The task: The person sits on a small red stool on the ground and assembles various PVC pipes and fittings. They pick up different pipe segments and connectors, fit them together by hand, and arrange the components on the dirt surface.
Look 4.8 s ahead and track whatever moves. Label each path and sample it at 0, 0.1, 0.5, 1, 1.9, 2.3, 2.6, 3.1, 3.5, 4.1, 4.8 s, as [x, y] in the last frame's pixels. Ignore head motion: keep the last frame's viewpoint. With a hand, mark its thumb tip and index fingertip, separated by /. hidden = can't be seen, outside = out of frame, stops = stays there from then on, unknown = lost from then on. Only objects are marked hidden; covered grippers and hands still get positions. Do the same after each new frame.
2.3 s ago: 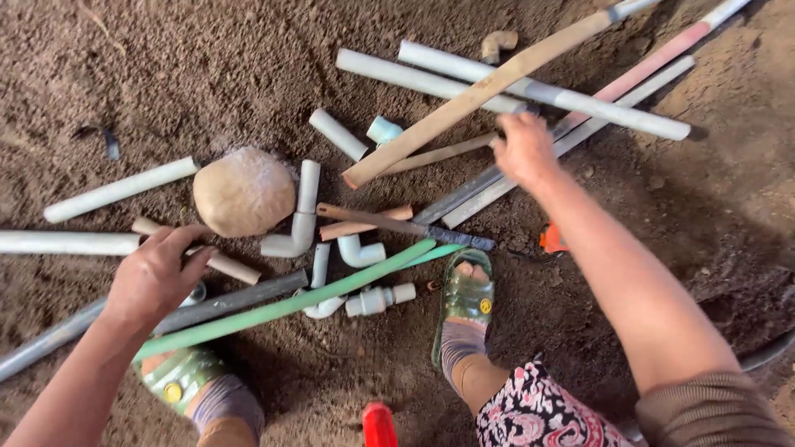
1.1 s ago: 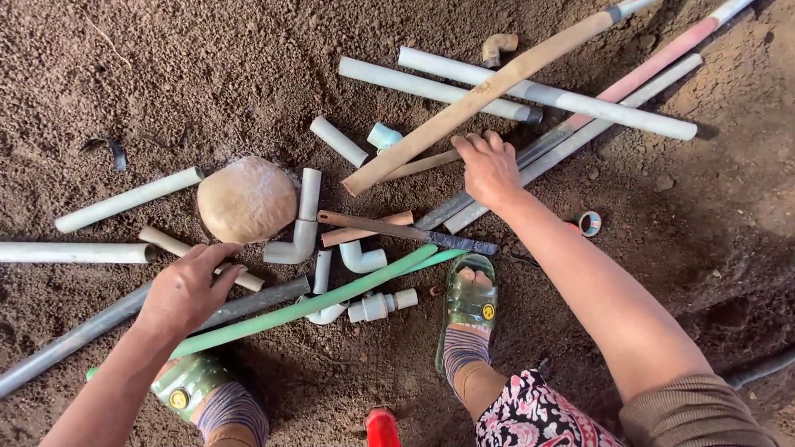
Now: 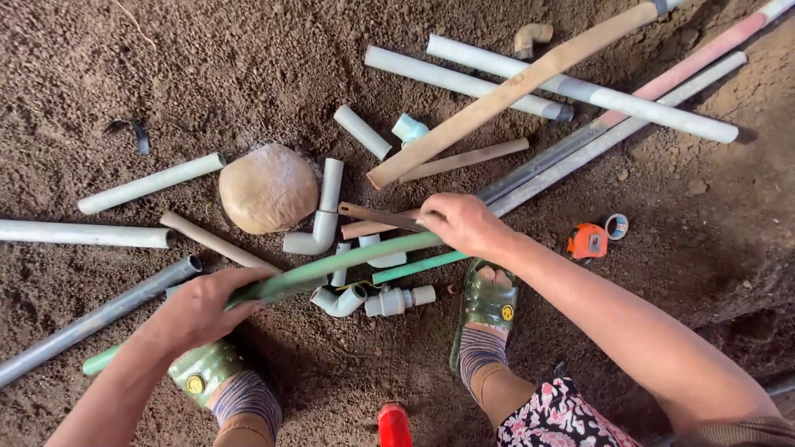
thick green hose: [267, 291] [251, 285] [222, 280] [216, 296] [219, 317] [217, 319] [216, 322] [216, 324] [216, 329] [220, 333] [262, 234]
tan hose joined to a pale pipe: [515, 89] [515, 89] [497, 98] [514, 87] [523, 86] [524, 88] [522, 88] [523, 87] [523, 87] [524, 85] [555, 66]
left hand: [258, 308]/[272, 276] [244, 303]/[259, 270] [180, 325]/[196, 292] [195, 326]/[215, 294] [214, 338]/[230, 305] [208, 339]/[231, 308] [208, 340]/[235, 309] [208, 339]/[235, 306] [208, 344]/[240, 312] [210, 346]/[242, 315] [233, 280]/[235, 259]
right hand: [426, 227]/[422, 225] [429, 202]/[426, 203] [413, 169]/[415, 165] [417, 196]/[414, 183] [419, 173]/[393, 152] [422, 176]/[396, 151] [422, 175]/[395, 149] [425, 177]/[397, 151] [422, 175]/[396, 150] [423, 170]/[398, 149] [467, 137]/[438, 133]

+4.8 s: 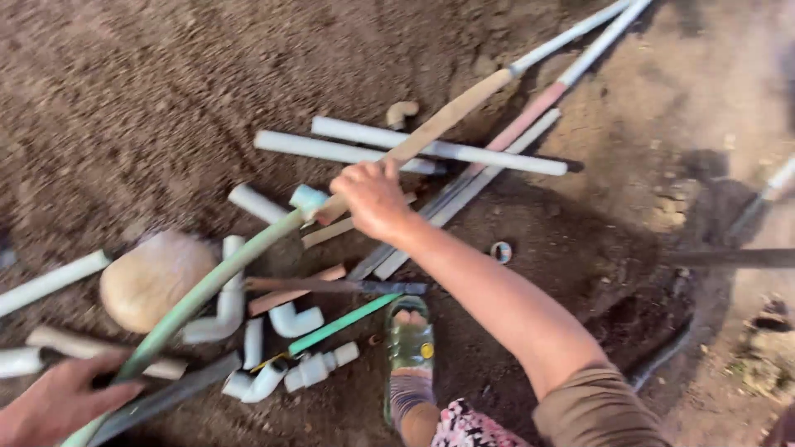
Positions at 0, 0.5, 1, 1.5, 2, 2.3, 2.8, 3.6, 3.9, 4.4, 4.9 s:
thick green hose: [168, 328] [169, 323] [172, 364] [175, 376] [177, 375] [179, 374] [198, 301] [179, 265] [117, 292] [31, 347] outside
tan hose joined to a pale pipe: [425, 134] [425, 134] [425, 129] [426, 130] [426, 130] [428, 130] [438, 116] [436, 110] [417, 130] [370, 190] [364, 194]
left hand: [137, 386]/[138, 361] [148, 380]/[154, 360] [173, 389]/[177, 393] [178, 394]/[185, 399] [196, 381]/[186, 402] [201, 375]/[187, 401] [210, 313]/[197, 317] [179, 287]/[158, 267] [106, 314]/[98, 292] outside outside
right hand: [363, 201]/[337, 200] [360, 205]/[333, 197] [368, 193]/[345, 190] [367, 194]/[353, 192] [369, 192]/[354, 193] [371, 191]/[357, 196] [387, 173]/[367, 171] [365, 166]/[356, 155] [337, 186]/[315, 176] [254, 248]/[231, 247] [287, 249]/[275, 231]

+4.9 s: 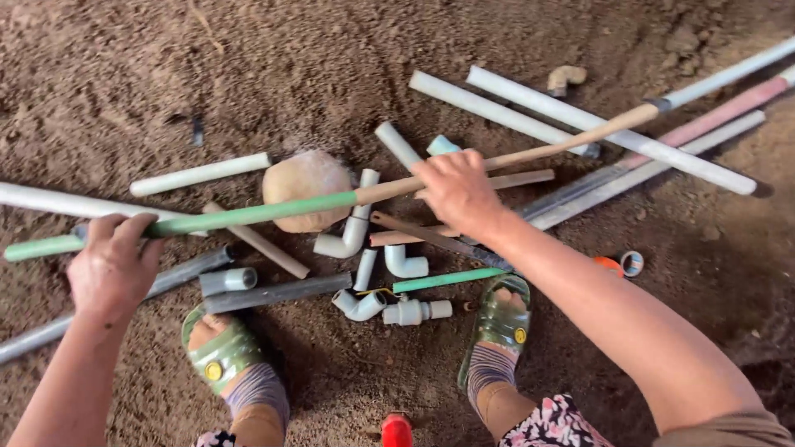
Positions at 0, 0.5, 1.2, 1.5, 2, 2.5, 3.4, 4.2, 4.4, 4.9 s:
thick green hose: [180, 226] [189, 225] [182, 216] [141, 234] [144, 243] [131, 241] [95, 244] [97, 219] [105, 220] [109, 227]
tan hose joined to a pale pipe: [512, 159] [511, 164] [513, 165] [480, 168] [475, 179] [480, 174] [455, 171] [449, 167] [451, 165] [459, 173]
black wrapping strip: [81, 231] [97, 242] [219, 255] [267, 214] [313, 246] [301, 242] hidden [306, 212] [308, 220] [296, 215]
left hand: [163, 239]/[150, 219] [193, 233]/[180, 214] [231, 228]/[210, 197] [283, 213]/[282, 167] [317, 256]/[327, 243] [311, 252]/[320, 243] [294, 198]/[307, 199] [306, 220]/[317, 226] [317, 235]/[324, 245] [297, 213]/[307, 234]
right hand: [417, 195]/[412, 175] [430, 198]/[433, 193] [407, 187]/[417, 184] [381, 196]/[383, 194] [389, 220]/[382, 193] [388, 214]/[388, 190] [292, 217]/[284, 177] [300, 203]/[280, 176] [306, 205]/[289, 178] [330, 220]/[311, 201]

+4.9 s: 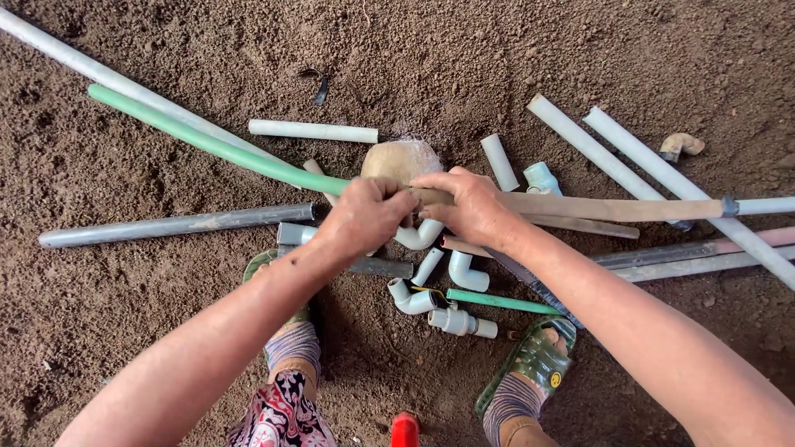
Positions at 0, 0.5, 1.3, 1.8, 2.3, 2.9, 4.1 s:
left hand: [412, 197]/[413, 219] [416, 167]/[410, 176] [407, 170]/[395, 177] [405, 212]/[397, 215] [419, 207]/[412, 197] [417, 229]/[411, 237] [418, 176]/[411, 188]

